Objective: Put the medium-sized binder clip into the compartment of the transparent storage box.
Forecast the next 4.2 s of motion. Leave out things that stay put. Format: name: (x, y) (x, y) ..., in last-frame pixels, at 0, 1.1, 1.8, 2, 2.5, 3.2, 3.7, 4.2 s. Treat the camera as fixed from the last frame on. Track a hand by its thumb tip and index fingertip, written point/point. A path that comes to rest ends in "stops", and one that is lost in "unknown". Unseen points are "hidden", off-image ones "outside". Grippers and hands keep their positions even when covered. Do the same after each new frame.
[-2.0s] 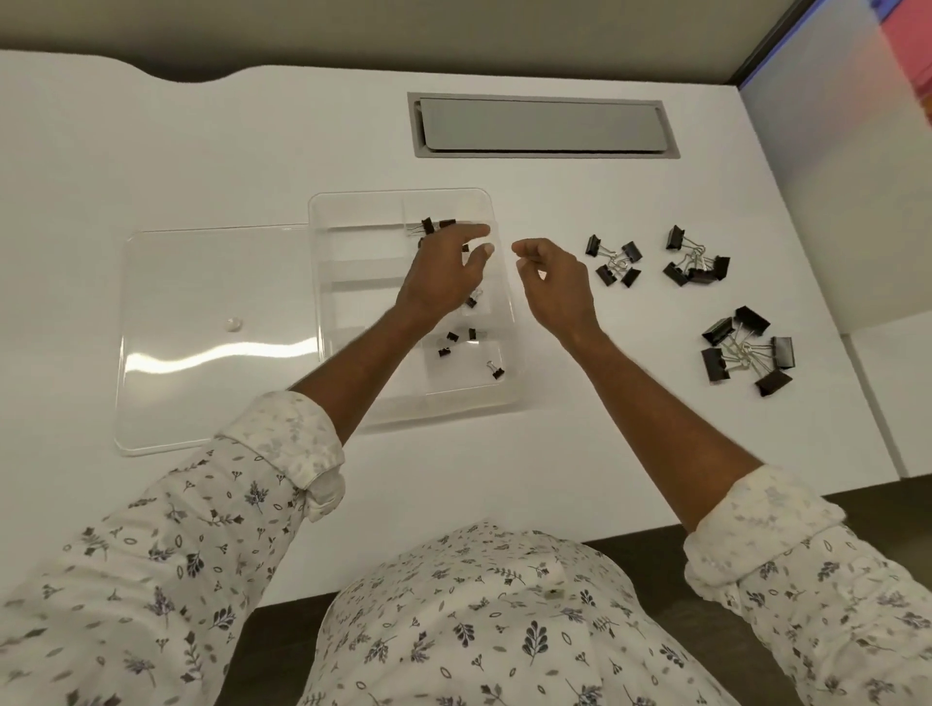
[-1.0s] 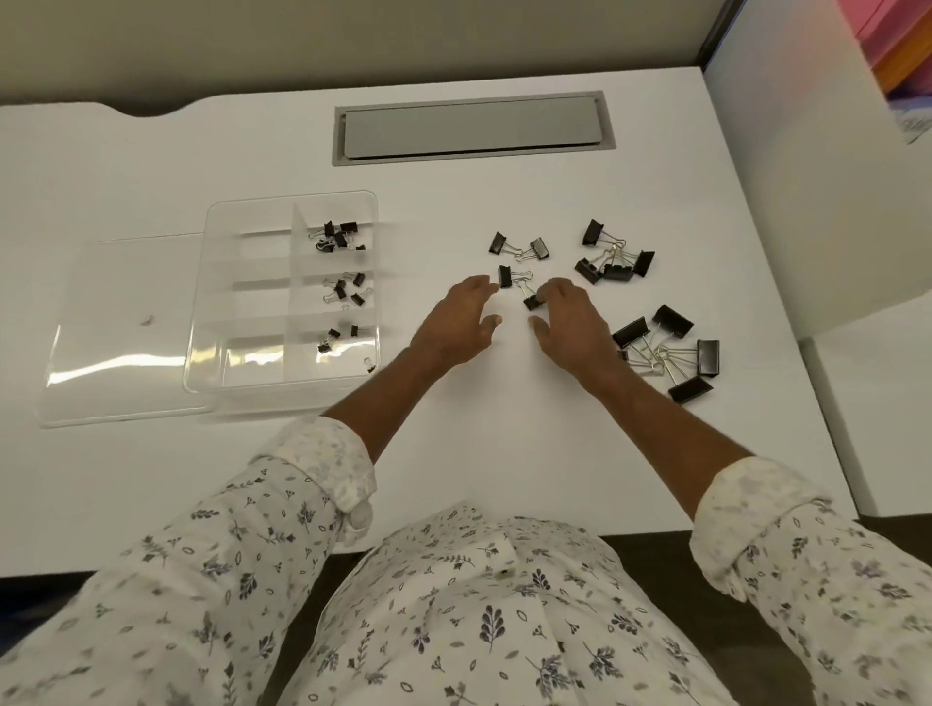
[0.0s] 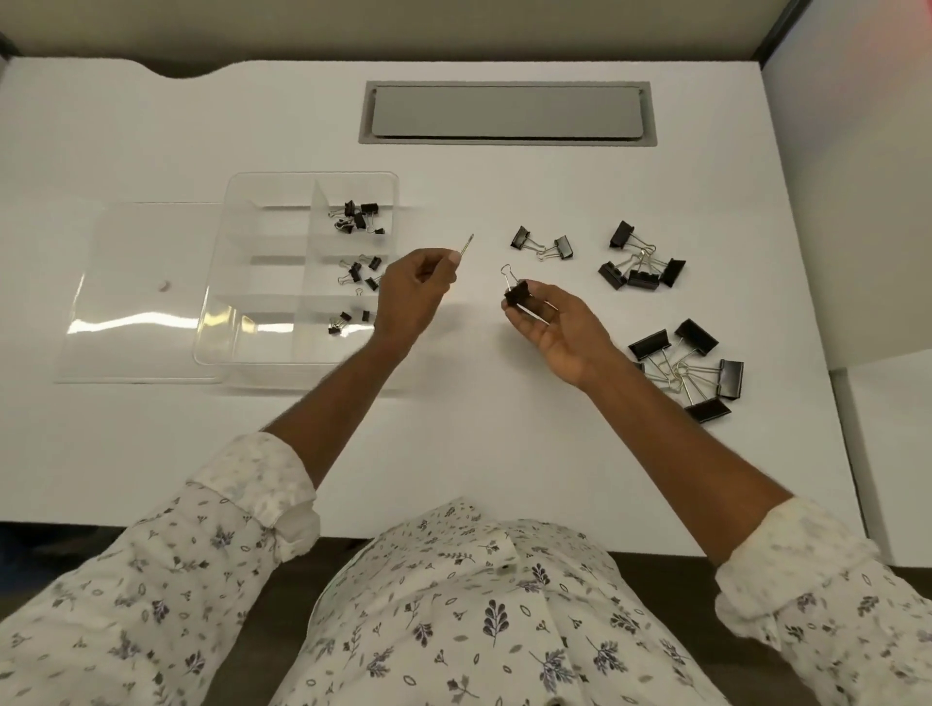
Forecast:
small black binder clip: (450, 262) (259, 209) (265, 213) (265, 213) (265, 213) (265, 213) (265, 213) hidden
small black binder clip: (517, 294) (286, 225) (286, 225) (286, 225) (286, 225) (286, 225) (286, 225) hidden
small black binder clip: (520, 237) (520, 237) (520, 237) (520, 237) (521, 241) (474, 259) (325, 210) (231, 214)
small black binder clip: (564, 247) (564, 247) (564, 247) (564, 247) (545, 288) (536, 297) (402, 237) (259, 223)
left hand: (449, 254)/(450, 260) (218, 187)/(234, 194) (423, 232)/(428, 214) (482, 249)/(487, 224) (493, 255)/(517, 230) (467, 266)/(469, 258) (325, 221)/(323, 213) (206, 166)/(224, 197)
right hand: (523, 288)/(516, 290) (321, 184)/(308, 179) (541, 245)/(528, 231) (568, 271)/(557, 234) (565, 318)/(547, 295) (539, 292)/(536, 290) (404, 239)/(395, 237) (252, 162)/(266, 172)

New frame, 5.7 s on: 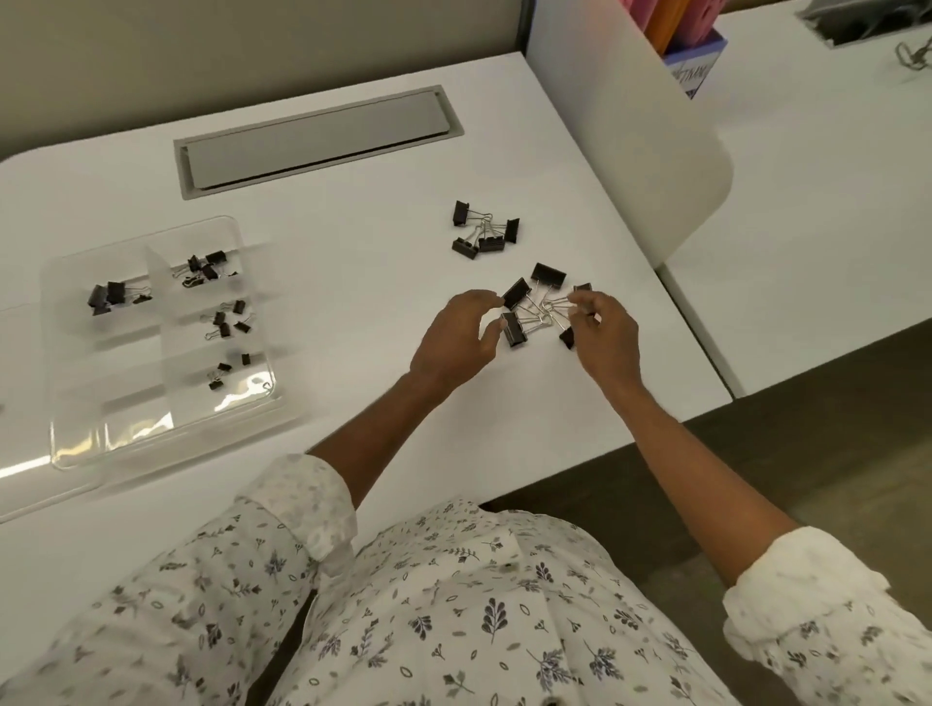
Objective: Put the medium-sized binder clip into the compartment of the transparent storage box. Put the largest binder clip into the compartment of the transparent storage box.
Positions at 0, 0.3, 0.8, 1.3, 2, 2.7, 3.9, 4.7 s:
large black binder clip: (513, 329) (515, 340) (483, 363) (435, 347) (145, 331) (98, 371) (113, 366) (113, 366)
large black binder clip: (568, 336) (570, 343) (557, 359) (525, 340) (276, 345) (135, 339) (156, 336) (156, 336)
large black binder clip: (584, 294) (584, 294) (584, 294) (584, 294) (584, 294) (584, 294) (584, 294) (591, 323)
left hand: (498, 323)/(498, 305) (515, 356)/(512, 333) (491, 379)/(487, 354) (434, 339)/(438, 349) (151, 339)/(131, 325) (62, 381)/(41, 344) (362, 356)/(367, 321) (509, 338)/(517, 302)
right hand: (577, 312)/(571, 301) (568, 362)/(571, 344) (543, 374)/(556, 352) (539, 329)/(524, 337) (271, 342)/(269, 342) (97, 363)/(110, 338) (472, 343)/(478, 319) (592, 353)/(593, 319)

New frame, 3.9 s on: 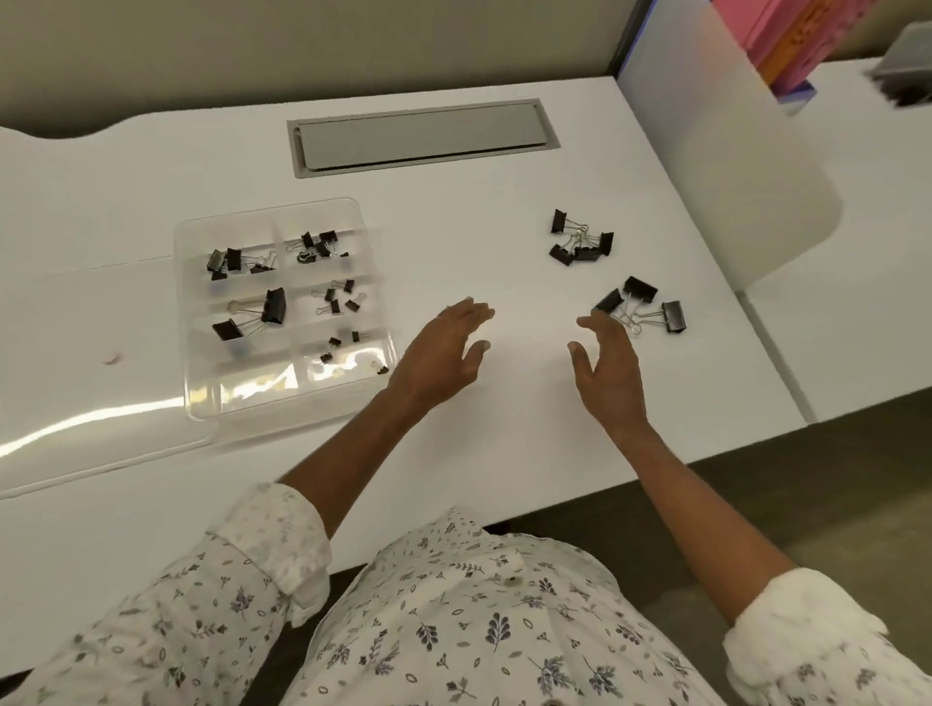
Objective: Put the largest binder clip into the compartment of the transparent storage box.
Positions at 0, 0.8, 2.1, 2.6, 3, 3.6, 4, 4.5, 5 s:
large black binder clip: (610, 301) (610, 301) (548, 332) (547, 333) (545, 334) (519, 337) (371, 314) (228, 308) hidden
large black binder clip: (639, 290) (639, 290) (637, 297) (645, 321) (645, 337) (587, 325) (469, 335) (302, 315) (245, 306)
large black binder clip: (673, 316) (677, 339) (634, 337) (636, 332) (634, 347) (583, 337) (477, 342) (323, 321) (266, 307)
left hand: (484, 345)/(489, 313) (611, 344)/(619, 311) (555, 343)/(551, 319) (554, 343)/(548, 320) (553, 348)/(547, 321) (510, 335)/(519, 335) (374, 323)/(364, 304) (233, 329)/(229, 290) (189, 333)/(191, 292)
right hand: (583, 344)/(589, 322) (680, 367)/(683, 335) (649, 308)/(621, 290) (629, 340)/(634, 315) (632, 353)/(636, 324) (602, 314)/(572, 328) (470, 319)/(456, 336) (282, 316)/(313, 312) (238, 328)/(246, 297)

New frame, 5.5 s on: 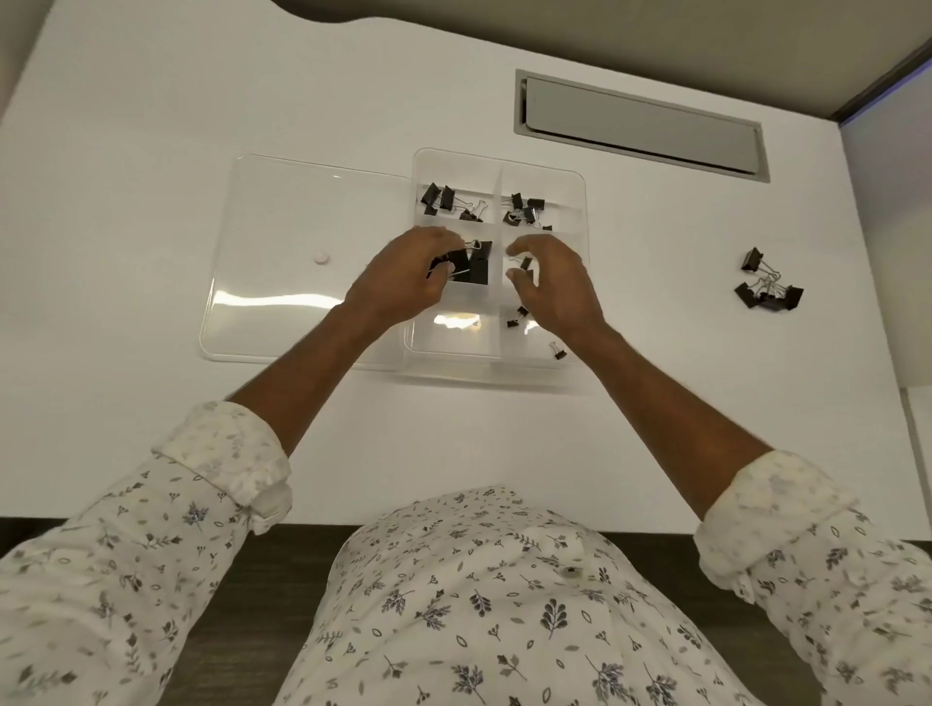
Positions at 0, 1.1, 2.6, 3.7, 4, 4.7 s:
medium black binder clip: (747, 294) (747, 294) (689, 345) (446, 309) (429, 321) (420, 316)
medium black binder clip: (770, 301) (770, 301) (747, 359) (471, 310) (441, 338) (441, 338)
left hand: (444, 267)/(457, 245) (724, 335)/(725, 302) (712, 339)/(708, 338) (460, 302)/(455, 295) (431, 312)/(435, 302) (634, 340)/(631, 311)
right hand: (516, 272)/(514, 254) (781, 336)/(785, 308) (798, 357)/(768, 355) (512, 302)/(496, 301) (514, 320)/(499, 311) (674, 339)/(658, 328)

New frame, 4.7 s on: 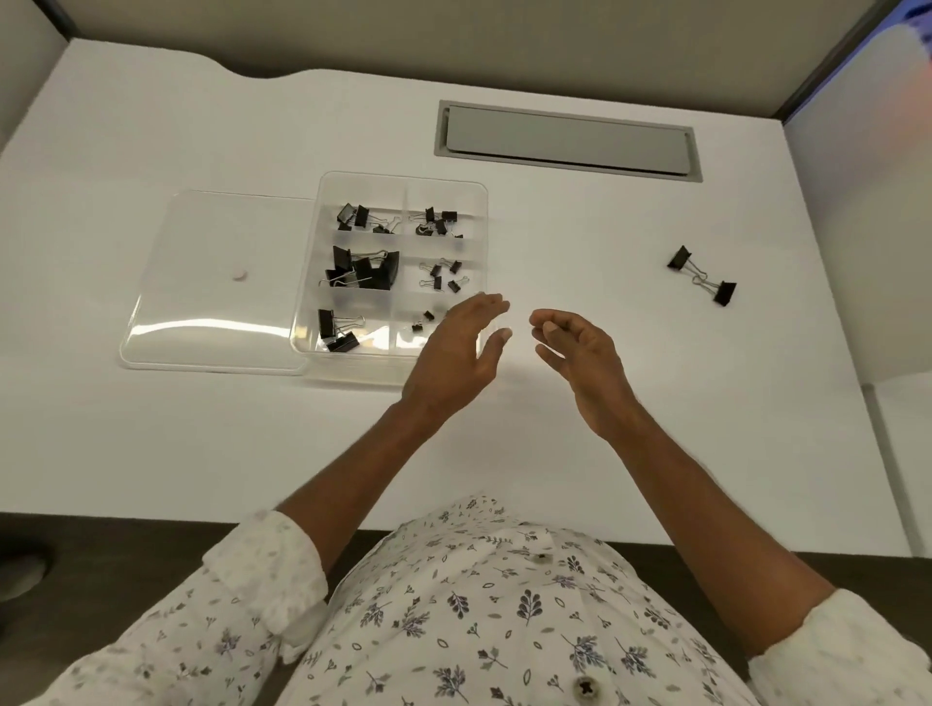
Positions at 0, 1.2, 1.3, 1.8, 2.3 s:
medium black binder clip: (679, 259) (679, 259) (684, 262) (660, 272) (610, 322)
medium black binder clip: (724, 293) (727, 292) (729, 297) (749, 324) (710, 332)
left hand: (510, 332)/(510, 304) (696, 274)/(705, 242) (693, 269)/(705, 236) (673, 277)/(671, 267) (622, 325)/(631, 326)
right hand: (555, 330)/(541, 320) (730, 311)/(746, 272) (735, 313)/(749, 274) (760, 329)/(771, 310) (734, 341)/(714, 335)

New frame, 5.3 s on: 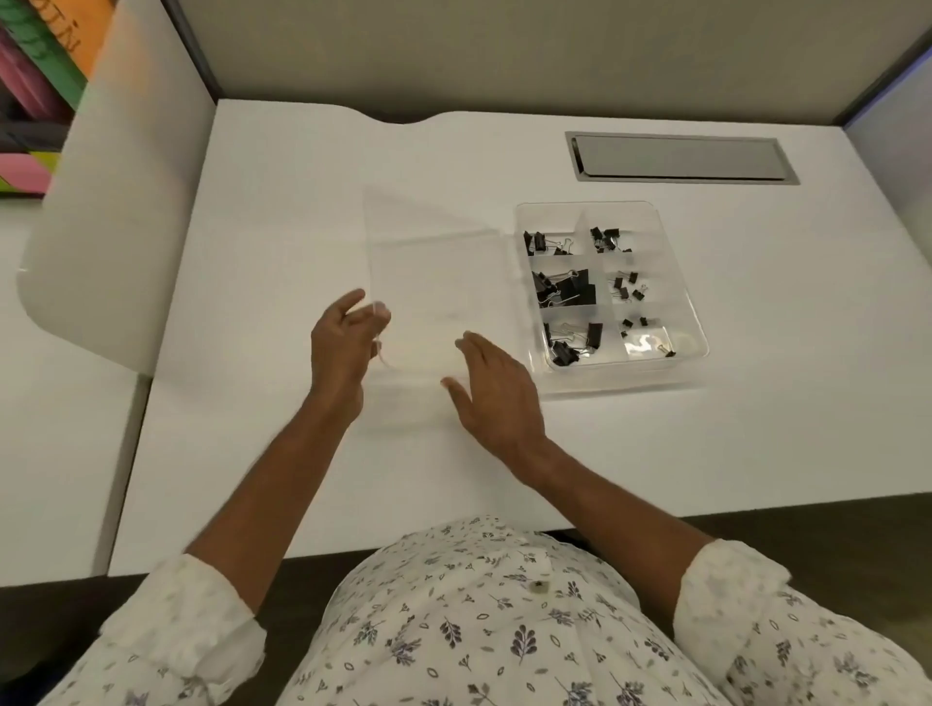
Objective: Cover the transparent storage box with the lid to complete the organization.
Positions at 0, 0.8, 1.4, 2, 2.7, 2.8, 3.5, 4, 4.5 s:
transparent plastic lid: (449, 288) (610, 288) (614, 279) (625, 276) (619, 273) (619, 273) (612, 272) (594, 276) (588, 284)
left hand: (385, 308)/(363, 294) (592, 381)/(577, 344) (605, 347)/(568, 304) (581, 332)/(550, 300) (589, 333)/(553, 299) (589, 330)/(557, 294) (619, 315)/(578, 281) (591, 236)/(553, 202) (592, 238)/(551, 199)
right hand: (450, 377)/(464, 342) (656, 367)/(641, 394) (679, 342)/(695, 314) (683, 351)/(693, 319) (688, 337)/(692, 313) (688, 336)/(692, 312) (681, 340)/(688, 304) (642, 234)/(660, 203) (623, 238)/(646, 206)

